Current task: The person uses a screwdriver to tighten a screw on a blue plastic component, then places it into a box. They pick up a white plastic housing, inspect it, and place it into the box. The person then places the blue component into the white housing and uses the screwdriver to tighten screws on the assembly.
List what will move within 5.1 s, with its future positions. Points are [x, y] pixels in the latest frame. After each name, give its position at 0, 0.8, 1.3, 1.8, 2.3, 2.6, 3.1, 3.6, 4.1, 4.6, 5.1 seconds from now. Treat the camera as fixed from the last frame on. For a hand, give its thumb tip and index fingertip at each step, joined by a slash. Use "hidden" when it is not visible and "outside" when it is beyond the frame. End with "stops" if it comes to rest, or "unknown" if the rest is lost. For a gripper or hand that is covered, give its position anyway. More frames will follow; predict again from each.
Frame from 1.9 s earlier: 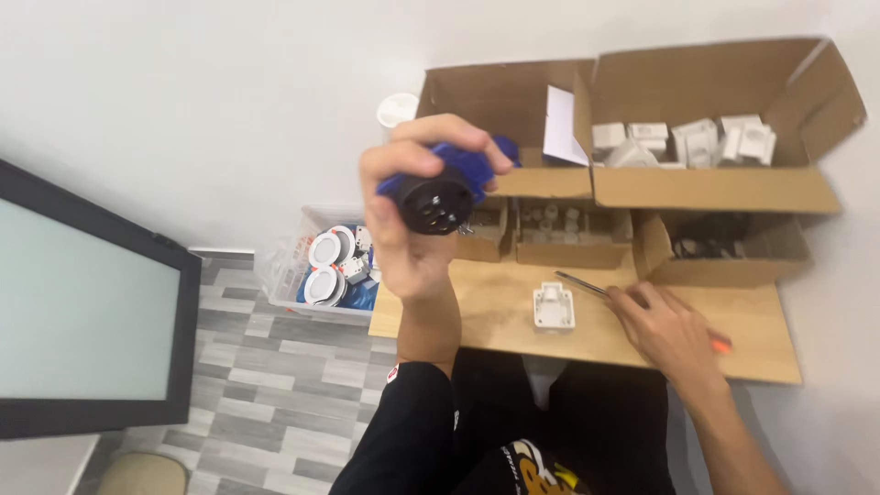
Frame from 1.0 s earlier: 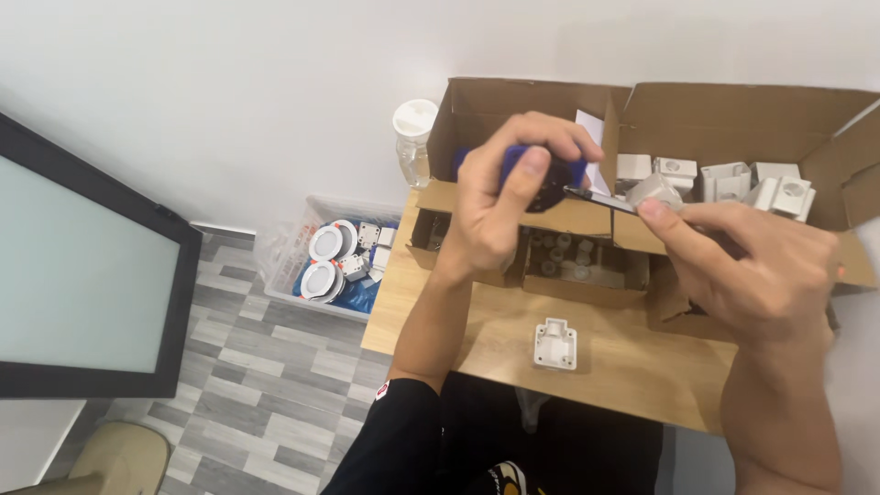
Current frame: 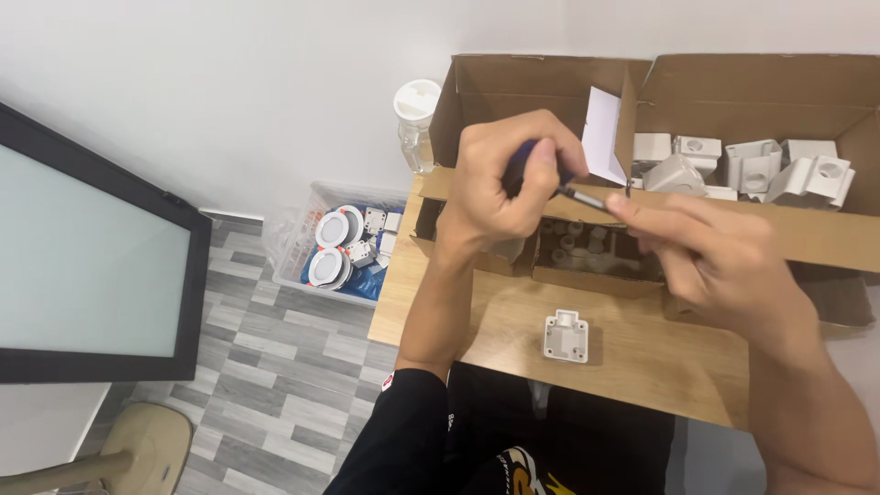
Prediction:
blue flip-lid socket with black back: [529, 168] [533, 183] [556, 212] [564, 209] [573, 197] [560, 181] [528, 161] [561, 175] [562, 171] [562, 165] [572, 182]
orange-handled screwdriver: [600, 205] [643, 239] [603, 245] [607, 244] [678, 240] [594, 216] [611, 200] [599, 212] [597, 214] [623, 202] [641, 212]
left hand: [551, 139]/[577, 176] [507, 162]/[557, 165] [539, 184]/[583, 199] [549, 187]/[592, 198] [565, 156]/[597, 190] [558, 146]/[581, 178] [519, 126]/[553, 146] [553, 132]/[582, 157] [549, 128]/[585, 154] [552, 132]/[586, 146] [560, 148]/[596, 163]
right hand: [653, 223]/[616, 207] [707, 239]/[664, 238] [720, 247]/[622, 244] [721, 238]/[629, 244] [695, 251]/[632, 230] [677, 228]/[616, 216] [657, 210]/[630, 197] [708, 206]/[619, 212] [671, 215]/[618, 208] [679, 201]/[647, 194] [685, 204]/[662, 202]

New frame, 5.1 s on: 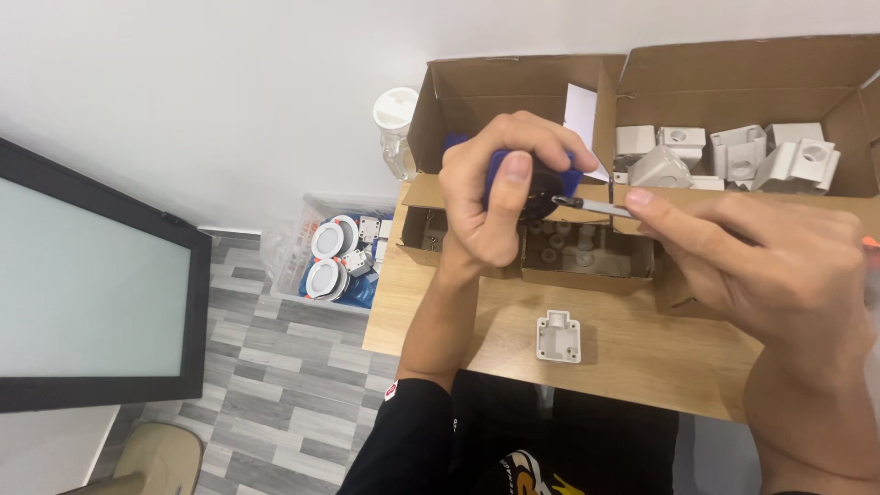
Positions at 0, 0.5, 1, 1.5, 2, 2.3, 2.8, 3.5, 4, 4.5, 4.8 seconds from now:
blue flip-lid socket with black back: [538, 187] [539, 174] [531, 157] [576, 149] [630, 193] [635, 172] [660, 165] [666, 176] [656, 167] [634, 175] [631, 176]
orange-handled screwdriver: [619, 210] [603, 195] [619, 189] [709, 146] [780, 147] [811, 175] [708, 230] [830, 143] [806, 91] [721, 205] [708, 211]
left hand: [521, 153]/[561, 166] [523, 133]/[560, 159] [519, 145]/[554, 141] [589, 212]/[582, 84] [648, 265]/[652, 143] [664, 238]/[666, 112] [643, 212]/[687, 103] [644, 149]/[710, 123] [628, 136]/[700, 115] [615, 127]/[675, 113] [609, 125]/[671, 115]
right hand: [663, 200]/[637, 199] [711, 195]/[615, 188] [634, 210]/[629, 173] [733, 155]/[727, 118] [772, 158]/[781, 121] [731, 181]/[813, 112] [641, 209]/[677, 156] [781, 183]/[714, 138] [786, 116]/[705, 141] [601, 229]/[674, 138] [608, 231]/[673, 148]

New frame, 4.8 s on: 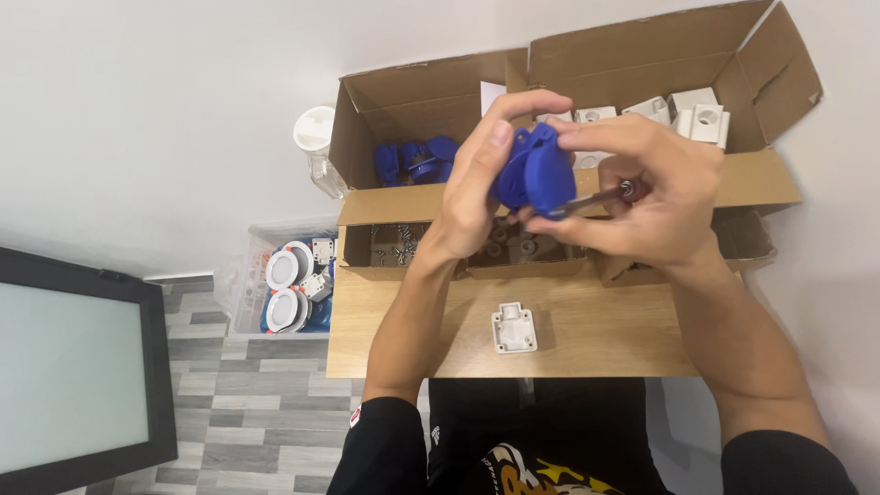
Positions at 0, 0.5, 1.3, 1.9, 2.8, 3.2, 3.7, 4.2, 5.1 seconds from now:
blue flip-lid socket with black back: [536, 172] [532, 169] [532, 156] [533, 160] [427, 140] [394, 105] hidden hidden hidden
orange-handled screwdriver: [612, 194] [656, 156] [595, 203] [632, 184] [599, 238] [553, 315] [522, 322] [591, 278] [677, 264]
empty white plastic housing: [513, 329] [513, 329] [513, 329] [513, 329] [513, 329] [513, 329] [509, 332] [533, 266] [582, 199]
left hand: [501, 128]/[561, 108] [500, 129]/[565, 118] [543, 174]/[552, 104] [546, 173]/[542, 112] [484, 143]/[446, 115] [356, 78]/[392, 71] [393, 78]/[386, 54] [414, 116]/[425, 99] [548, 224]/[565, 133]
right hand: [528, 227]/[570, 139] [598, 191]/[586, 131] [536, 209]/[604, 198] [566, 161]/[580, 123] [565, 249]/[551, 192] [527, 339]/[548, 306] [517, 364]/[514, 313] [557, 314]/[545, 232] [583, 238]/[635, 169]

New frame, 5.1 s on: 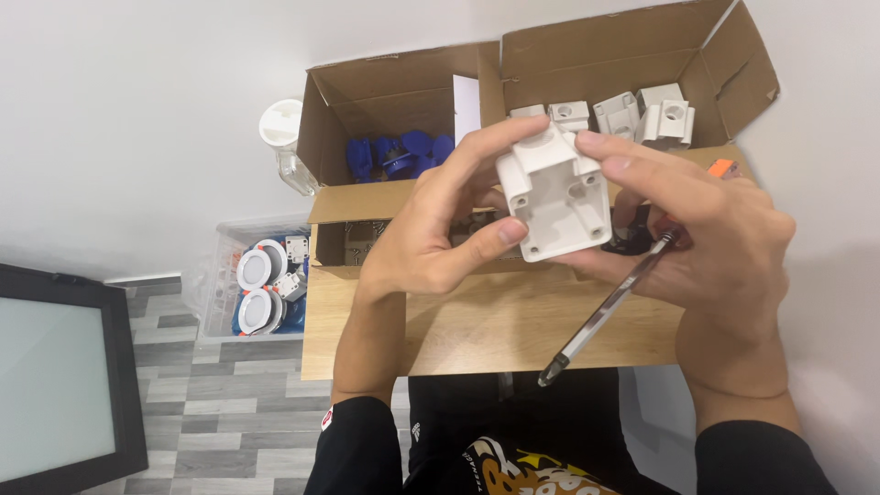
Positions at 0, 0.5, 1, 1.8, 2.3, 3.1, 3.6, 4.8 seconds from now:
orange-handled screwdriver: [649, 258] [642, 254] [636, 253] [629, 263] [631, 262] [653, 266] [650, 270] [663, 274]
empty white plastic housing: [555, 195] [535, 174] [540, 171] [545, 201] [545, 205] [562, 220] [558, 224] [560, 235]
left hand: [522, 222]/[537, 127] [543, 253]/[500, 112] [526, 188]/[510, 159] [510, 189]/[512, 191] [486, 192]/[504, 200] [549, 279]/[529, 159] [552, 300]/[526, 168] [543, 304]/[536, 184]
right hand: [558, 234]/[608, 164] [553, 215]/[604, 175] [550, 229]/[608, 165] [547, 227]/[589, 175] [554, 226]/[589, 175] [570, 259]/[605, 170] [566, 259]/[600, 176] [591, 273]/[608, 192]

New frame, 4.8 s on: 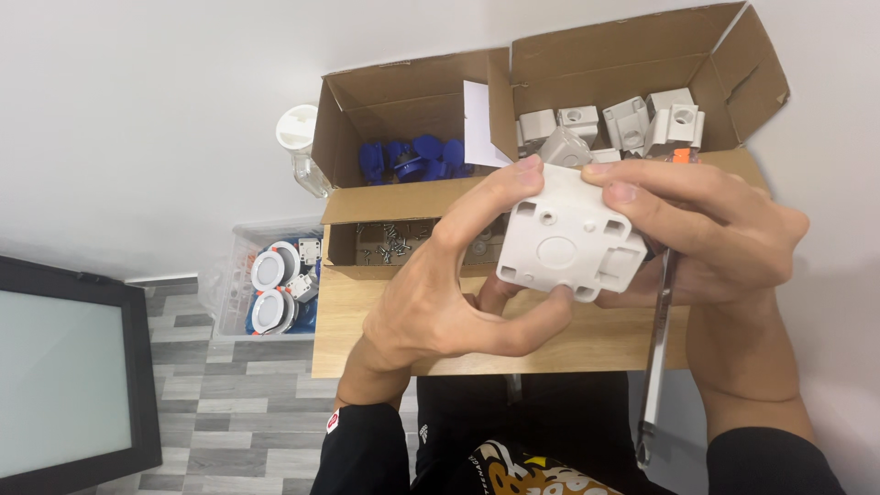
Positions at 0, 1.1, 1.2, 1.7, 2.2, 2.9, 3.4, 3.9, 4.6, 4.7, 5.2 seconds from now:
orange-handled screwdriver: [668, 275] [721, 203] [734, 157] [685, 97] [595, 229] [576, 316] [606, 309] [604, 311] [616, 311] stops
empty white plastic housing: [568, 237] [637, 132] [649, 101] [618, 133] [618, 133] hidden hidden hidden hidden hidden hidden
assembled white socket housing with blue lid: hidden hidden hidden hidden hidden [351, 265] [352, 271] [282, 320] [511, 339] [515, 340] [514, 332]
left hand: [549, 304]/[543, 185] [519, 273]/[522, 266] [510, 267]/[504, 262] [530, 302]/[504, 288] [267, 220]/[293, 243] [365, 266]/[336, 255] [363, 283]/[360, 278] [282, 321]/[267, 317] [524, 358]/[522, 318] [523, 355]/[524, 320] [530, 343]/[506, 325]
right hand: [597, 273]/[614, 194] [650, 159]/[671, 78] [658, 128]/[700, 50] [656, 94]/[674, 75] [615, 240]/[588, 233] [557, 320]/[544, 315] [581, 307]/[571, 305] [577, 315]/[576, 309] [517, 357]/[519, 316] [519, 356]/[521, 317] [520, 347]/[524, 314]

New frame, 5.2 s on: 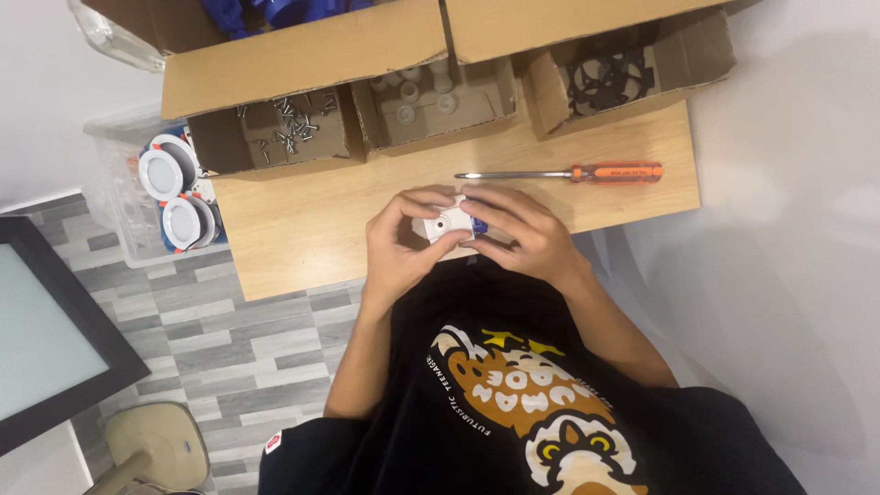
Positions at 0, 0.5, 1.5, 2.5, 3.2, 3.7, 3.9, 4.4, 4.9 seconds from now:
orange-handled screwdriver: [564, 173] [564, 173] [564, 173] [564, 173] [602, 195] [591, 212] [588, 213] [584, 223] [580, 219]
assembled white socket housing with blue lid: [452, 223] [456, 217] [454, 216] [451, 220] [444, 218] [426, 204] stops
left hand: [472, 235]/[442, 219] [448, 228]/[450, 222] [432, 218]/[455, 228] [396, 147]/[381, 143] [457, 244]/[441, 212] [437, 228]/[418, 195] stops
right hand: [462, 238]/[461, 203] [460, 233]/[456, 200] [459, 232]/[454, 201] [496, 232]/[512, 201] [638, 209]/[668, 198] [653, 215]/[666, 198] [652, 213]/[664, 197] [642, 194]/[629, 199] [620, 225]/[631, 209]

